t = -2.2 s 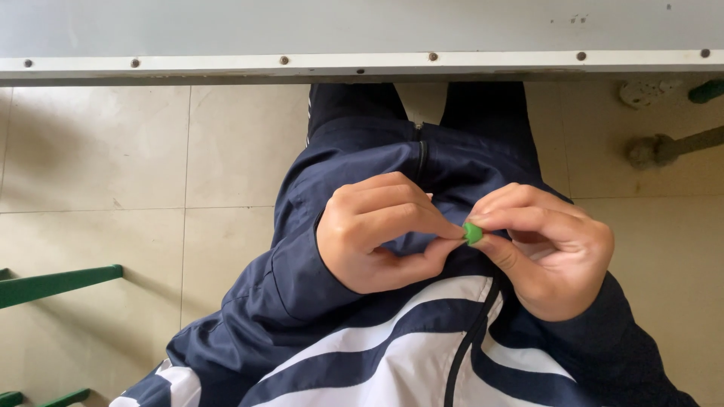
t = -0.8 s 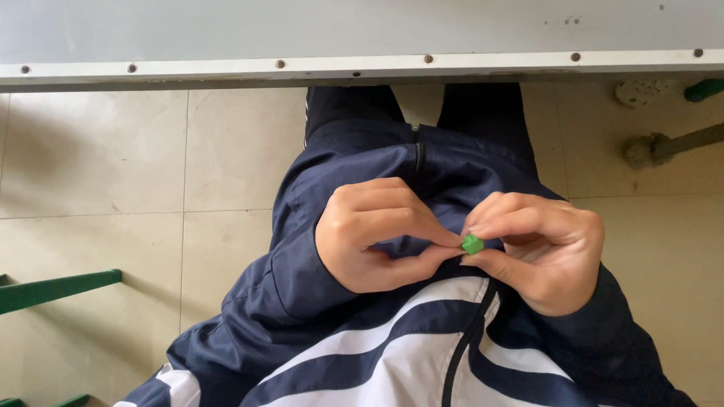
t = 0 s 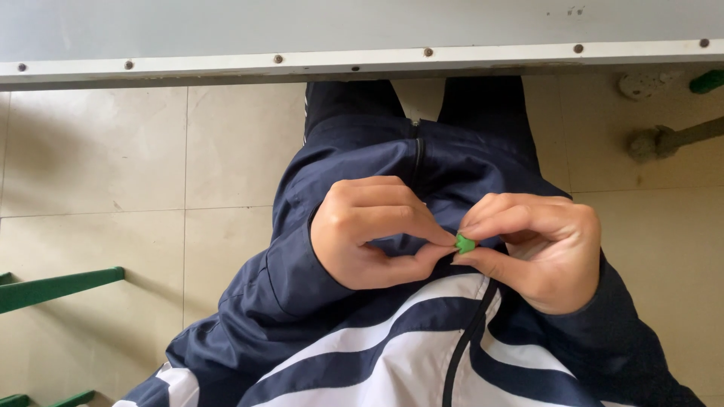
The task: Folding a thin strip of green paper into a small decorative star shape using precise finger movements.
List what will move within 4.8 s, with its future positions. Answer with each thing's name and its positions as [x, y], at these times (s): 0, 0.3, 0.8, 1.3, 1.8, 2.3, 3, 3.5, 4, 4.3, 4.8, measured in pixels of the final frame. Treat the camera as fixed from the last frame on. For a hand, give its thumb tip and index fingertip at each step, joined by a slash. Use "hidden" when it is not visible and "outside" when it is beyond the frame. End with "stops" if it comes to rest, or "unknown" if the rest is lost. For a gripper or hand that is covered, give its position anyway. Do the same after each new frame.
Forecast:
left hand: [449, 241]/[452, 242] [444, 246]/[443, 252] [457, 245]/[456, 239] [456, 240]/[455, 238] [460, 248]/[450, 248] [453, 232]/[451, 234] [463, 241]/[458, 238] [460, 232]/[458, 235] [459, 239]/[457, 239] [458, 234]/[462, 230] [463, 231]/[460, 230]
right hand: [457, 262]/[467, 243] [459, 278]/[457, 240] [470, 255]/[477, 233] [466, 256]/[476, 238] [476, 258]/[471, 244] [471, 250]/[470, 211] [471, 261]/[477, 238] [470, 255]/[477, 236] [471, 263]/[476, 238] [473, 251]/[472, 233] [469, 249]/[477, 235]

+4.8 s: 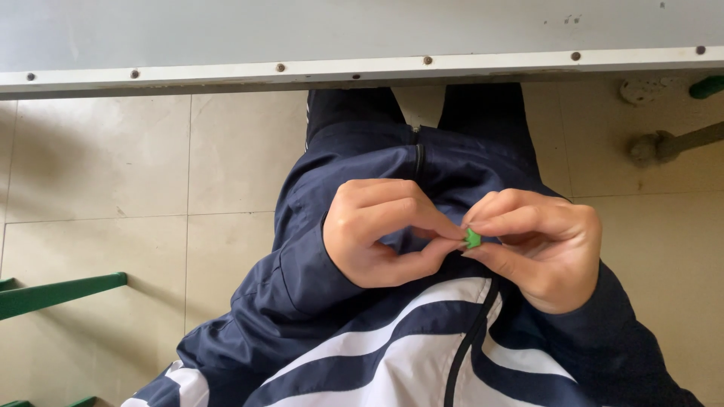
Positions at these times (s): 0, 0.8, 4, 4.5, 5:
small green paper star: [472, 237] [490, 182] outside stops
left hand: [462, 234]/[458, 234] [458, 165]/[453, 167] unknown
right hand: [467, 252]/[476, 238] [486, 189]/[499, 178] outside outside outside

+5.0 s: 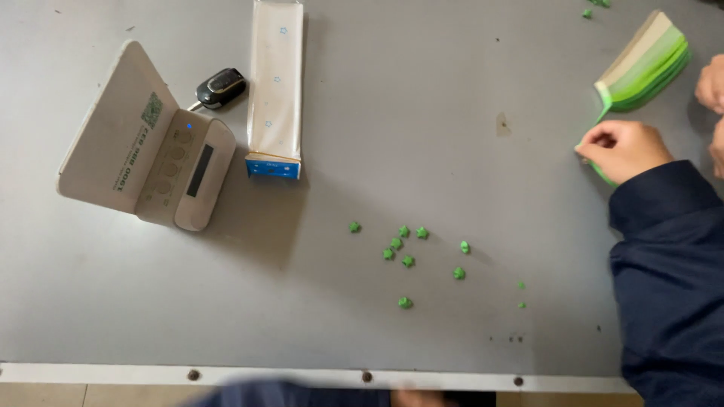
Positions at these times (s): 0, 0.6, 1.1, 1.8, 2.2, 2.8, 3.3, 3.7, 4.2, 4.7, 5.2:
thin green paper strip: [593, 162] [572, 242] [585, 224] [614, 400] outside outside outside outside outside outside outside
bundle of green and cream paper strips: [645, 63] [634, 90] [647, 96] [609, 128] [609, 128] [609, 128] hidden hidden hidden hidden hidden
left hand: [472, 386]/[455, 374] [603, 147]/[600, 129] [583, 136]/[586, 135] outside outside outside outside outside outside outside outside
right hand: [580, 149]/[583, 150] [562, 213]/[561, 213] [591, 232]/[592, 237] outside outside outside outside outside outside outside outside

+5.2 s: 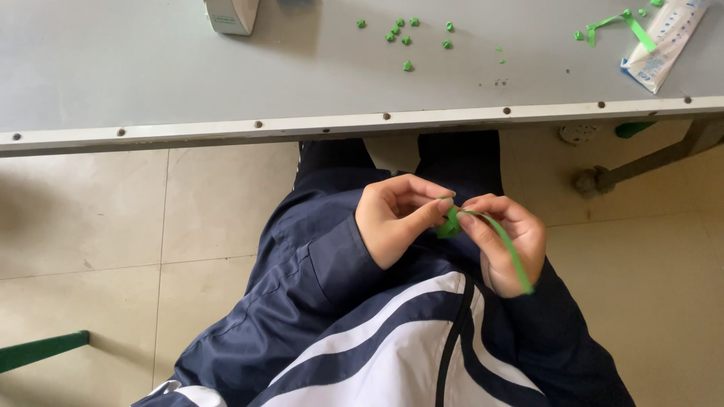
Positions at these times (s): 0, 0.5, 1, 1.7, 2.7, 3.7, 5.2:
thin green paper strip: [481, 218] [481, 209] [480, 206] [479, 209] [504, 213] [501, 214] [508, 202]
left hand: [450, 205]/[450, 195] [461, 232]/[469, 194] [452, 227]/[462, 198] [443, 228]/[450, 192] [442, 223]/[440, 201] [448, 217]/[445, 217] [466, 211]/[461, 204]
right hand: [461, 218]/[468, 212] [468, 214]/[474, 205] [469, 208]/[474, 203] [455, 218]/[458, 200] [475, 209]/[476, 205] [477, 210]/[479, 202] [478, 201]/[485, 197]

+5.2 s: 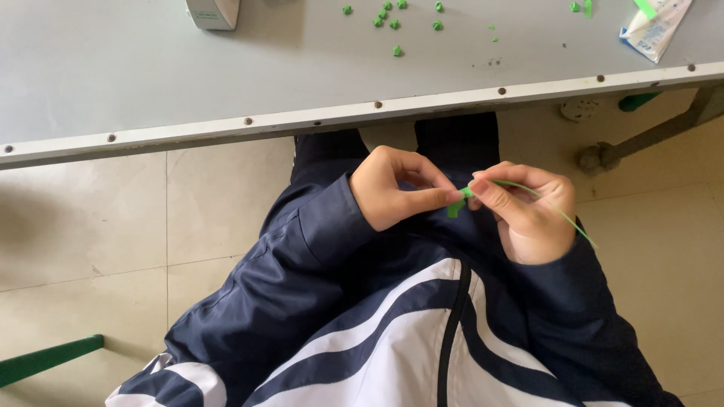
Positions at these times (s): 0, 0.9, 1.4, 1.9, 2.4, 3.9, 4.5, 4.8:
thin green paper strip: [503, 184] [521, 171] [524, 185] [520, 173] [517, 174] [475, 166] stops
left hand: [460, 196]/[454, 190] [452, 197]/[448, 202] [451, 204]/[452, 185] [458, 203]/[455, 183] [459, 206]/[457, 182] [450, 177]/[446, 164] [450, 184]/[448, 182] [450, 187]/[449, 186]
right hand: [473, 185]/[480, 181] [495, 166]/[500, 150] [556, 136]/[498, 146] [536, 142]/[497, 160] [527, 144]/[500, 165] [459, 175]/[458, 172] [466, 175]/[468, 176] [460, 176]/[465, 176]

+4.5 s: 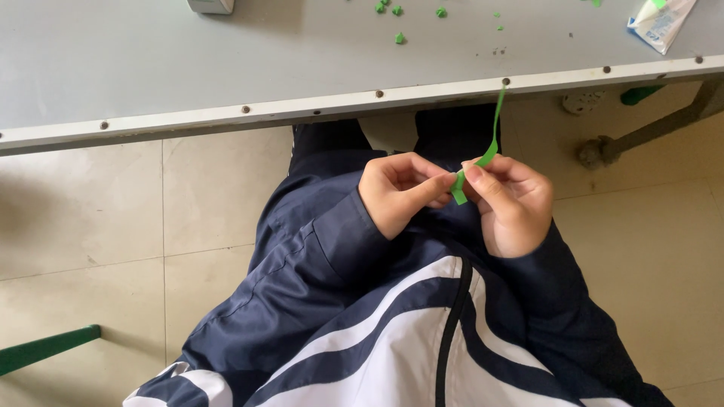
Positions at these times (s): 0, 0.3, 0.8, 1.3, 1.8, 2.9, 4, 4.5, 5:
thin green paper strip: [484, 158] [482, 158] [475, 157] [485, 157] [490, 155] [486, 155] [455, 163] [464, 155] [464, 149]
left hand: [454, 179]/[452, 177] [454, 182]/[452, 181] [454, 187]/[450, 174] [461, 184]/[458, 169] [466, 189]/[461, 166] [463, 176]/[458, 167] [450, 171]/[446, 156] [463, 176]/[457, 160] [464, 179]/[459, 161]
right hand: [470, 170]/[472, 170] [464, 170]/[469, 171] [452, 169]/[463, 169] [467, 161]/[473, 162] [474, 159]/[479, 161] [474, 160]/[478, 162] [454, 182]/[457, 164] [449, 180]/[461, 165] [465, 180]/[472, 170]

